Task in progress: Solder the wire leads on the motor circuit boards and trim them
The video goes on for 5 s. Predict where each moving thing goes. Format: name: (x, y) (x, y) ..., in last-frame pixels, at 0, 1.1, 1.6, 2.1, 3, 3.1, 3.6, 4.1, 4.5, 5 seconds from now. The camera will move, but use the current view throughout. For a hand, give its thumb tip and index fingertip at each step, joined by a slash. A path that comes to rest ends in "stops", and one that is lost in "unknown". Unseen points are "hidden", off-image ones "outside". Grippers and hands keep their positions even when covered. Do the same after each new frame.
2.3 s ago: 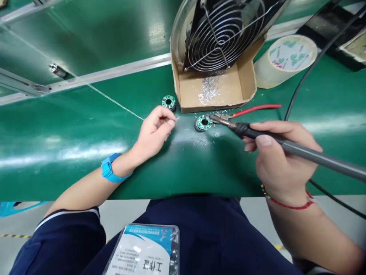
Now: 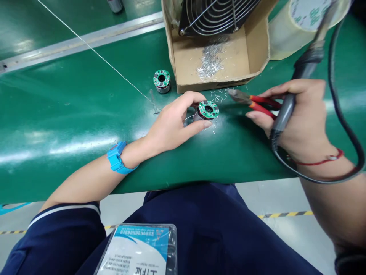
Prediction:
soldering iron: (297, 80) hidden hidden (295, 80) (287, 79) (287, 79) (317, 109) (284, 110) (272, 110) (224, 105)
red-handled cutters: (256, 103) (245, 96) stops
motor with green circuit board: (207, 111) (198, 101) (198, 104) (150, 38) outside stops
motor with green circuit board: (116, 5) (116, 5) (116, 5) (116, 5) (57, 31) (91, 57) (185, 120) (219, 132) (216, 131) (202, 113)
left hand: (209, 124)/(207, 107) (203, 113)/(204, 91) (203, 115)/(203, 92) (166, 54)/(151, 29) (70, 41)/(56, 27) (97, 60)/(88, 45) (189, 133)/(187, 112) (215, 148)/(227, 124) (217, 149)/(226, 124) (191, 124)/(197, 103)

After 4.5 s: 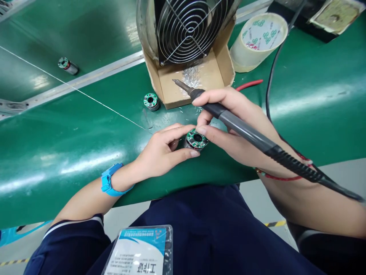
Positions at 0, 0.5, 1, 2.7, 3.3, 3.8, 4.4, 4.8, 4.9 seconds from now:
soldering iron: (232, 121) (204, 117) (242, 127) (260, 88) (246, 97) (239, 103) (235, 106) (227, 114) (231, 108)
red-handled cutters: (247, 86) (247, 86) (247, 86) (247, 86) (216, 126) (211, 127) (214, 128) (209, 129) (211, 122)
thin solder wire: (97, 102) (97, 102) (103, 93) (106, 102) stops
motor with green circuit board: (196, 141) (188, 124) (186, 124) (188, 126) (184, 128) (183, 129) (182, 128) (181, 126) (180, 124)
left hand: (201, 155)/(206, 133) (181, 135)/(183, 117) (173, 133)/(177, 120) (185, 134)/(198, 119) (194, 136)/(190, 124) (193, 137)/(189, 124) (191, 136)/(188, 123) (189, 132)/(186, 120) (188, 130)/(185, 117)
right hand: (199, 128)/(192, 105) (188, 131)/(186, 109) (223, 129)/(222, 110) (232, 116)/(241, 79) (223, 132)/(223, 114) (228, 131)/(219, 119) (225, 132)/(215, 120) (216, 128)/(215, 120) (218, 122)/(218, 113)

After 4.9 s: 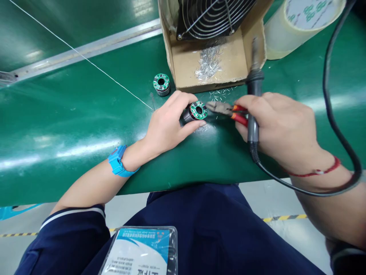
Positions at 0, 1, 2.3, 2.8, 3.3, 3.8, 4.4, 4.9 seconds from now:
soldering iron: (254, 99) (296, 78) (302, 81) (292, 114) (263, 109) (242, 101) (213, 128) (274, 123)
red-handled cutters: (233, 112) (251, 85) stops
thin solder wire: (106, 73) (106, 73) (106, 73) (106, 73) (106, 73) (106, 73) (86, 59) (99, 78)
motor with green circuit board: (196, 112) (26, 8) stops
motor with green circuit board: hidden (106, 21) (139, 87) (183, 118) (211, 134) (203, 123) (202, 120) (201, 118)
left hand: (200, 121)/(198, 106) (143, 16)/outside (141, 94)/(140, 79) (184, 134)/(187, 111) (212, 149)/(223, 130) (199, 133)/(203, 118) (184, 136)/(192, 97) (178, 124)/(184, 127)
right hand: (235, 115)/(235, 105) (270, 84)/(287, 45) (274, 81)/(288, 47) (242, 120)/(253, 84) (215, 122)/(214, 85) (200, 130)/(217, 86) (194, 132)/(188, 122) (268, 122)/(258, 107)

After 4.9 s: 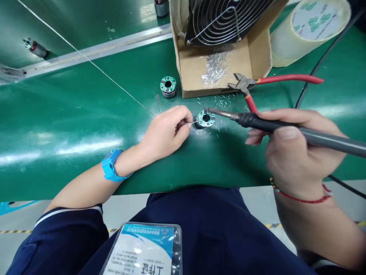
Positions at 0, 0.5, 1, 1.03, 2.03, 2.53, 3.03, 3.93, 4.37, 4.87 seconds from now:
soldering iron: (280, 128) (276, 125) (276, 123) (276, 123) hidden hidden hidden (286, 86) (293, 100) (265, 123)
red-handled cutters: (257, 89) (257, 89) (257, 89) (257, 89) (257, 89) (257, 89) (257, 89) (251, 99) (259, 115) (244, 130)
thin solder wire: (109, 77) (121, 82) (125, 84) (125, 85) (74, 42) stops
motor with green circuit board: (205, 120) (205, 120) (205, 120) (205, 120) (207, 120) (205, 122) (205, 122) (205, 122) (206, 122) (210, 126)
motor with green circuit board: (162, 8) (162, 8) (162, 8) (162, 8) (162, 8) (162, 8) (83, 27) (140, 79) stops
left hand: (183, 125)/(189, 129) (186, 124)/(191, 129) (186, 125)/(191, 129) (186, 125)/(191, 129) (200, 130)/(206, 116) (171, 98)/(173, 90) (97, 38)/(89, 25) (188, 135)/(187, 112) (204, 133)/(206, 114) (208, 136)/(209, 119)
right hand: (274, 126)/(265, 111) (281, 120)/(267, 112) (282, 116)/(267, 111) (283, 116)/(267, 111) unknown

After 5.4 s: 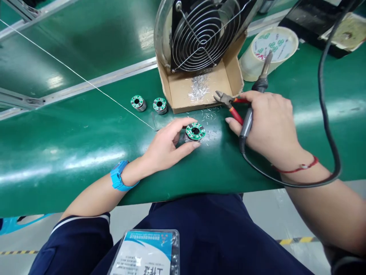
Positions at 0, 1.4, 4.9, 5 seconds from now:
soldering iron: (254, 103) (245, 113) (287, 191) (284, 158)
red-handled cutters: (234, 105) (225, 110) (231, 105) (231, 105)
motor with green circuit board: (194, 133) (182, 119) (65, 80) (65, 80)
motor with green circuit board: (138, 103) (138, 103) (201, 173) (203, 167)
left hand: (197, 143)/(197, 123) (184, 119)/(180, 110) (218, 187)/(211, 156) (213, 178)/(210, 149)
right hand: (228, 118)/(239, 97) (228, 116)/(235, 106) (232, 172)/(243, 139) (232, 159)/(243, 124)

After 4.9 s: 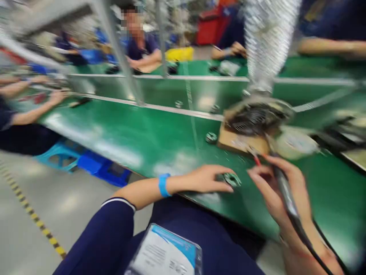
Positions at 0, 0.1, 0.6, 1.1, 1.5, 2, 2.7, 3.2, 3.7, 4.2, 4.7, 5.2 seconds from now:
soldering iron: (284, 191) (288, 181) (269, 167) (260, 163) (257, 163) (256, 169) (236, 166) (277, 176) (281, 191) (274, 189) (274, 179) hidden
thin solder wire: (192, 115) (192, 115) (192, 115) (192, 115) (192, 115) (192, 115) (192, 115) (192, 115) (205, 118) (204, 120) (199, 122) (199, 122)
motor with green circuit board: (230, 180) (234, 177) (239, 168) (235, 164) (235, 165) (230, 157) (229, 162) (234, 161) stops
motor with green circuit board: (214, 108) (214, 108) (214, 108) (214, 108) (214, 108) (214, 108) (186, 103) (206, 129) stops
left hand: (239, 196)/(240, 181) (238, 189)/(241, 175) (238, 179)/(243, 167) (237, 176)/(239, 165) (235, 176)/(240, 165) (231, 163)/(233, 156) (187, 107)/(187, 100) (206, 135)/(206, 126) (220, 157)/(224, 159) (223, 159)/(229, 161) (228, 166)/(238, 160) (228, 169)/(240, 161)
right hand: (256, 175)/(266, 157) (257, 174)/(270, 157) (244, 164)/(251, 147) (239, 160)/(246, 147) (240, 161)/(244, 149) (235, 163)/(245, 151) (235, 166)/(230, 157) (257, 169)/(260, 159) (264, 181)/(263, 178) (257, 180)/(259, 177) (261, 169)/(262, 172) unknown

